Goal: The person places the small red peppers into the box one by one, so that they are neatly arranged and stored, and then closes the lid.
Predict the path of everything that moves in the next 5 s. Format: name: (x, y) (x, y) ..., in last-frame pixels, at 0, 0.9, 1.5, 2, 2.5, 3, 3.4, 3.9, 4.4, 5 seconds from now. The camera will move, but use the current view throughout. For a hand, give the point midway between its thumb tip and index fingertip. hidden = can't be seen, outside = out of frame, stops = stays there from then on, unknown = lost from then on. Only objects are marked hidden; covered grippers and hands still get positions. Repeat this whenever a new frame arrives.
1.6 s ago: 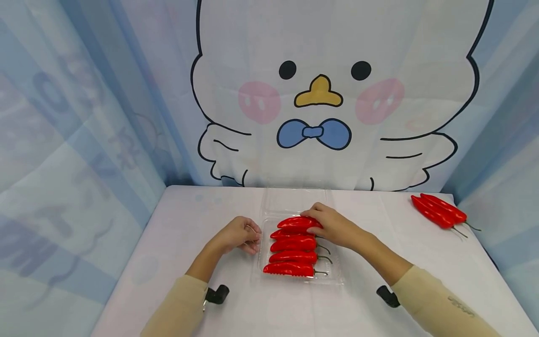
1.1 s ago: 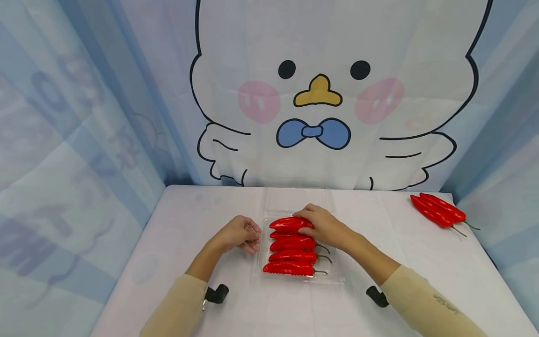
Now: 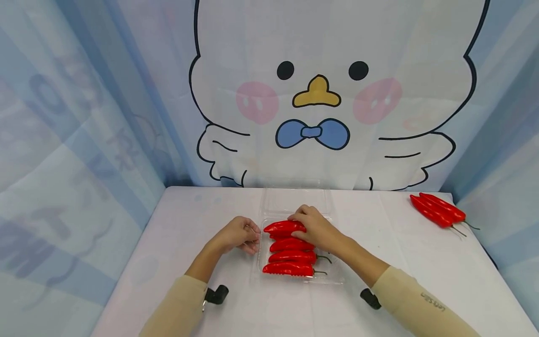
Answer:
right hand: (292, 228) (294, 226) (317, 216) (352, 210) (386, 203) (420, 200) (437, 205) (439, 213) (439, 217) (434, 217)

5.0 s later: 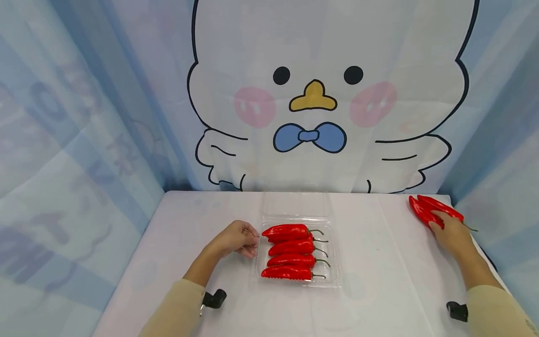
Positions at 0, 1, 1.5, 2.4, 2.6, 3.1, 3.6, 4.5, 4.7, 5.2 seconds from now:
small red pepper: (424, 213) (423, 216) (423, 215) (413, 214) (407, 214) (387, 211) (359, 213) (318, 227) (311, 230) (294, 237)
right hand: (432, 219) (431, 221) (431, 220) (421, 218) (414, 218) (393, 216) (368, 216) (328, 229) (320, 232) (306, 237)

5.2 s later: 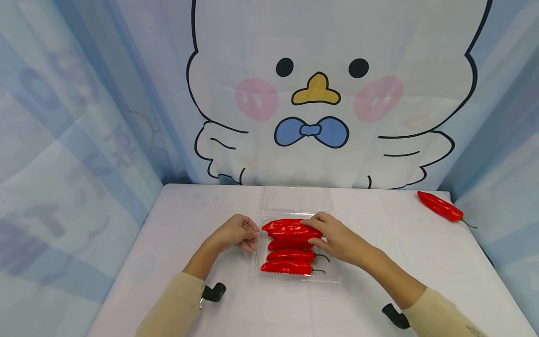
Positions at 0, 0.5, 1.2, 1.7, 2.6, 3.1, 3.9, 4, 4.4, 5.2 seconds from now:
small red pepper: (295, 233) (287, 239) (285, 243) stops
right hand: (307, 233) (298, 237) (293, 244) (293, 244) (301, 242) (320, 235) (365, 224) (373, 223) (400, 216) (443, 210)

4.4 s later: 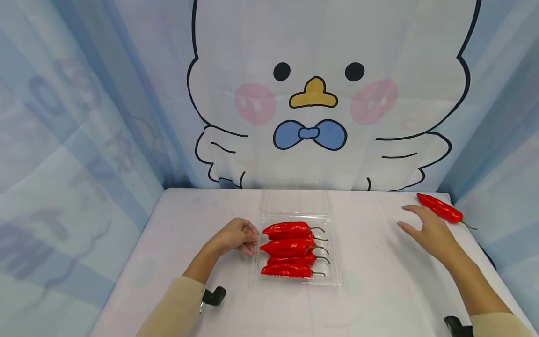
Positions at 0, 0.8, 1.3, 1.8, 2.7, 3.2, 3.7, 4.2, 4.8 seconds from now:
small red pepper: (440, 208) (440, 208) (440, 208) (434, 209) (432, 210) (433, 209) (422, 207) (410, 207) (382, 209)
right hand: (399, 217) (443, 211) (446, 214) (445, 215) (443, 217) (443, 216) (433, 212) (418, 211) (392, 212)

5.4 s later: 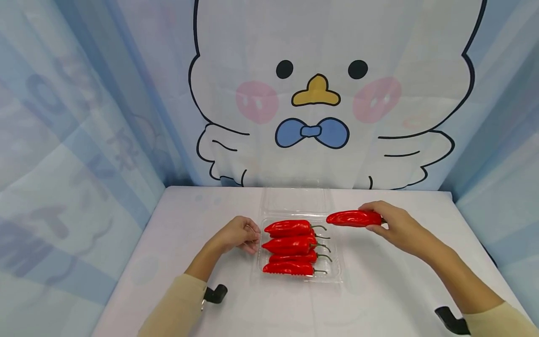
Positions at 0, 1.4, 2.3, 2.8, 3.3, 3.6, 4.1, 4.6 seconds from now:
small red pepper: (355, 218) (303, 244) (289, 253) (285, 254) (284, 255) stops
right hand: (364, 220) (314, 245) (299, 253) (295, 255) (295, 256) (296, 258) (298, 258) (301, 259)

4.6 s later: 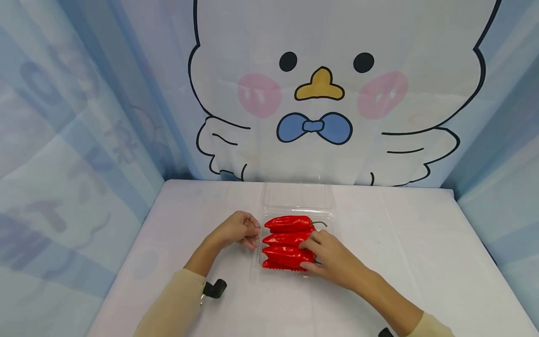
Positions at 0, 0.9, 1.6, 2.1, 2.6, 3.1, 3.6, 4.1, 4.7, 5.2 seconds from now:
right hand: (302, 257) (301, 259) (301, 253) (300, 254) (304, 249) (317, 228) (327, 208) (334, 192) (331, 195) (330, 195)

